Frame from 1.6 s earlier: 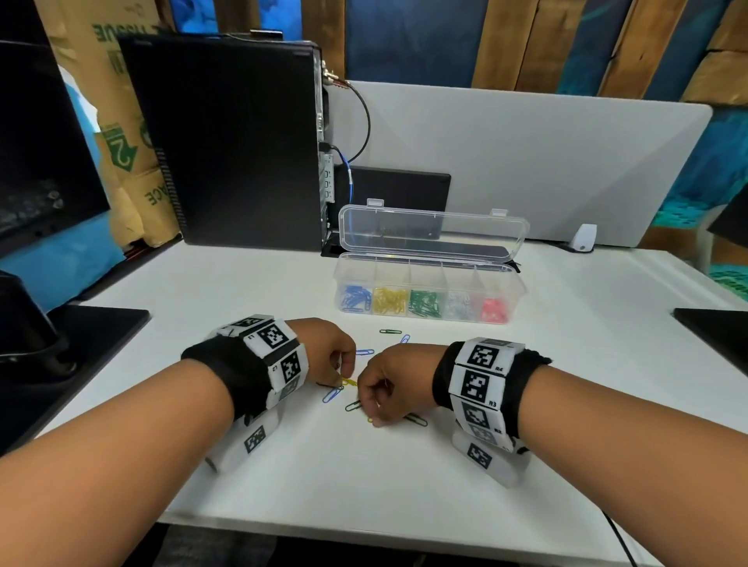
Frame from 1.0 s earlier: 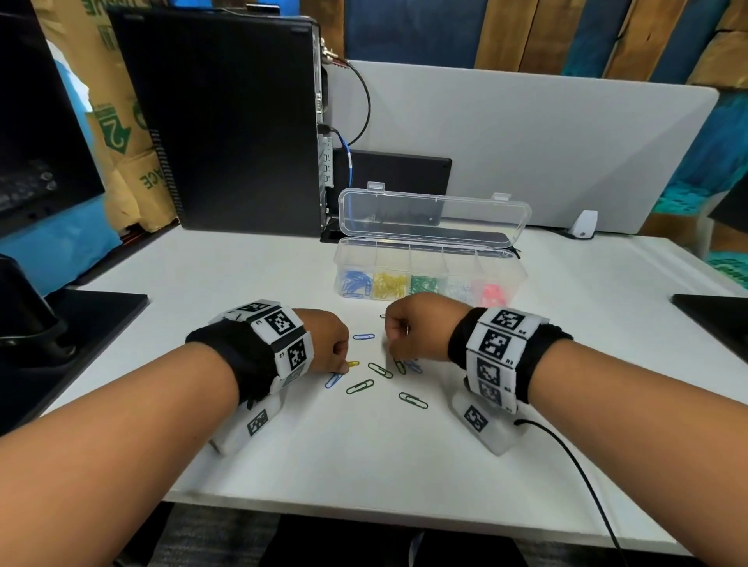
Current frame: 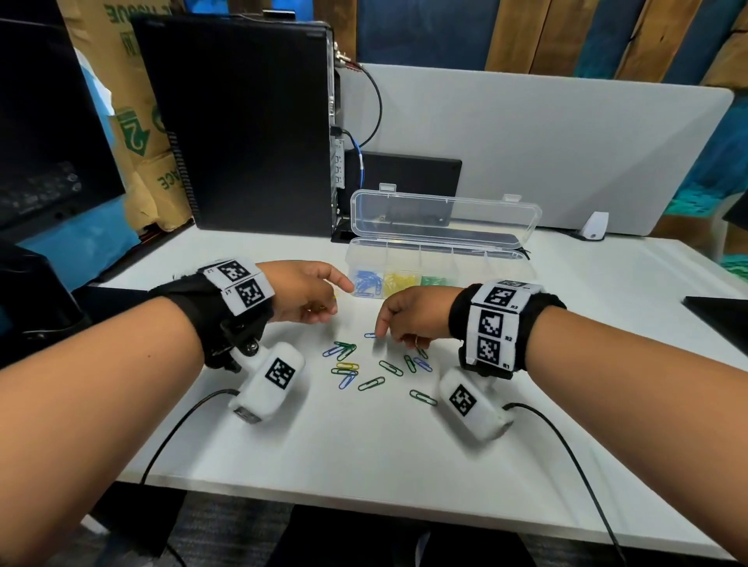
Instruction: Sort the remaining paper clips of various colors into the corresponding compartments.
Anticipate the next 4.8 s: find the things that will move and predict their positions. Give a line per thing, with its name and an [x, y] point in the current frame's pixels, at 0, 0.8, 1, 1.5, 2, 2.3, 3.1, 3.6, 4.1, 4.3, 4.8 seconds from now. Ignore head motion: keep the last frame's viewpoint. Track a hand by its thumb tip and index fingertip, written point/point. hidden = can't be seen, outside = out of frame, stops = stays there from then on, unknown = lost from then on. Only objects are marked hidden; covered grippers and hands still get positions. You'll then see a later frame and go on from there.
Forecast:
yellow paper clip: [347, 366] [330, 295] [370, 249] hidden hidden hidden hidden hidden hidden hidden hidden
blue paper clip: [332, 351] [332, 351] [332, 351] [332, 351] [332, 351] [341, 337] [365, 302] hidden hidden hidden hidden
left hand: [329, 304]/[349, 294] [346, 283]/[356, 285] [380, 236]/[387, 239] [411, 213]/[415, 227] [329, 346]/[329, 340] [335, 358]/[330, 350] [352, 311]/[372, 304] [376, 315]/[371, 319] [381, 336]/[368, 327] [369, 325]/[368, 319] [358, 349]/[342, 345]
right hand: [388, 330]/[378, 338] [381, 305]/[388, 302] [405, 255]/[412, 251] [422, 245]/[417, 239] [431, 325]/[406, 318] [421, 337]/[409, 327] [414, 344]/[405, 339] [420, 330]/[418, 335] [421, 334]/[427, 333] [411, 348]/[413, 340] [419, 344]/[431, 350]

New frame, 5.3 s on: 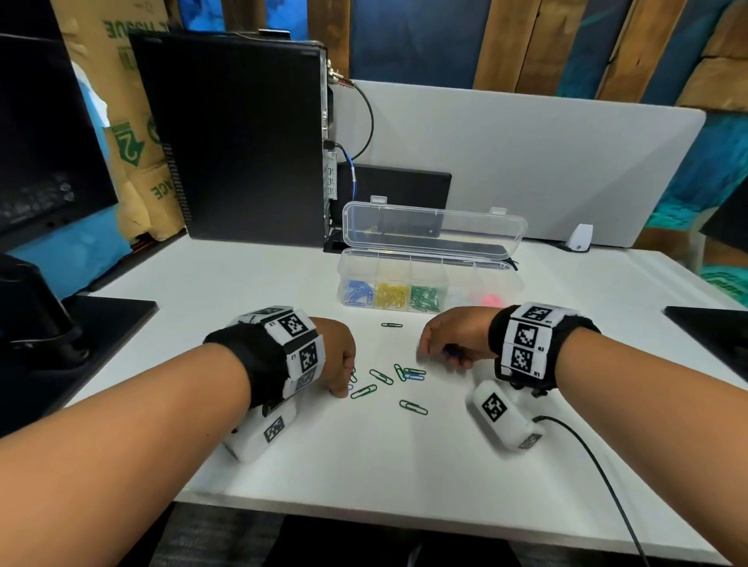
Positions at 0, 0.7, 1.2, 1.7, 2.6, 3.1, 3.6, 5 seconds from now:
green paper clip: [392, 325] [392, 325] [392, 325] [392, 325] [387, 354] hidden hidden hidden
green paper clip: [381, 376] [381, 376] [381, 376] [381, 376] [381, 376] [401, 388] hidden hidden
green paper clip: [363, 392] [363, 392] [363, 392] [363, 392] [363, 392] [364, 402] [358, 406] [358, 406]
green paper clip: [346, 361] [346, 361] [346, 361] [346, 361] [361, 378] [385, 387] hidden hidden
green paper clip: [338, 353] [338, 353] [338, 353] [338, 353] [354, 370] [383, 379] hidden hidden
left hand: [349, 386]/[348, 377] [345, 369]/[342, 361] [354, 259]/[354, 259] [359, 244]/[359, 245] [343, 385]/[368, 362] [385, 399]/[388, 365] [402, 397]/[393, 371] [366, 361]/[389, 362]
right hand: [436, 352]/[424, 361] [409, 354]/[410, 356] [375, 260]/[385, 259] [367, 248]/[367, 243] [414, 373]/[385, 350] [410, 409]/[394, 367] [405, 398]/[394, 379] [426, 392]/[416, 385]

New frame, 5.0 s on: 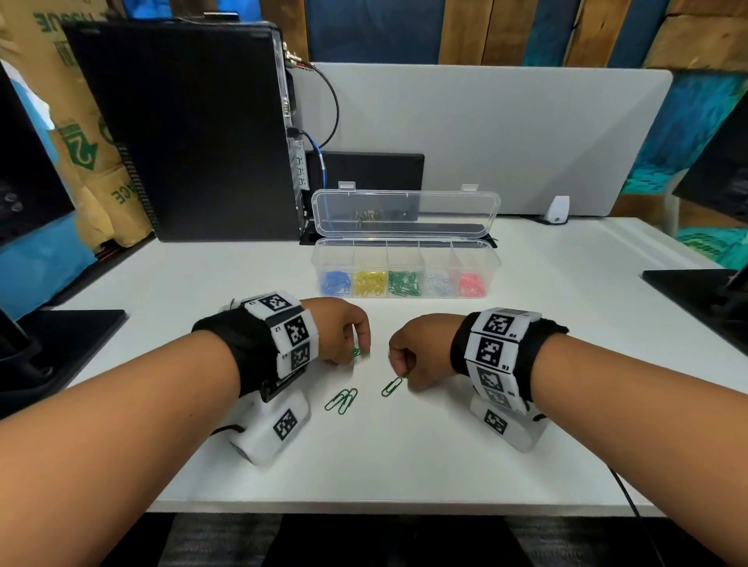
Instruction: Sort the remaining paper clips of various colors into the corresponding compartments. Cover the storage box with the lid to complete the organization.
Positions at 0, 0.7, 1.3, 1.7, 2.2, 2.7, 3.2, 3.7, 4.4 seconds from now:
clear plastic box lid: [406, 214] [406, 214] [406, 214] [406, 214] [406, 214] [406, 214] [404, 213] [405, 247] [404, 259]
green paper clip: [392, 387] [392, 387] [392, 387] [392, 387] [387, 376] [422, 252] hidden hidden hidden
green paper clip: [337, 400] [337, 400] [337, 400] [337, 400] [349, 392] [408, 241] hidden hidden hidden
left hand: [345, 351]/[369, 351] [395, 259]/[398, 245] [397, 247]/[400, 244] [362, 395]/[334, 373] [346, 396]/[342, 389] [402, 247]/[401, 247] [378, 183]/[368, 152] [363, 244]/[350, 246] [341, 274]/[348, 260]
right hand: [408, 377]/[397, 371] [412, 243]/[414, 236] [416, 251]/[410, 251] [396, 371]/[384, 360] [392, 373]/[389, 369] [424, 251]/[426, 251] [423, 227]/[416, 230] [449, 260]/[457, 234] [472, 282]/[462, 251]

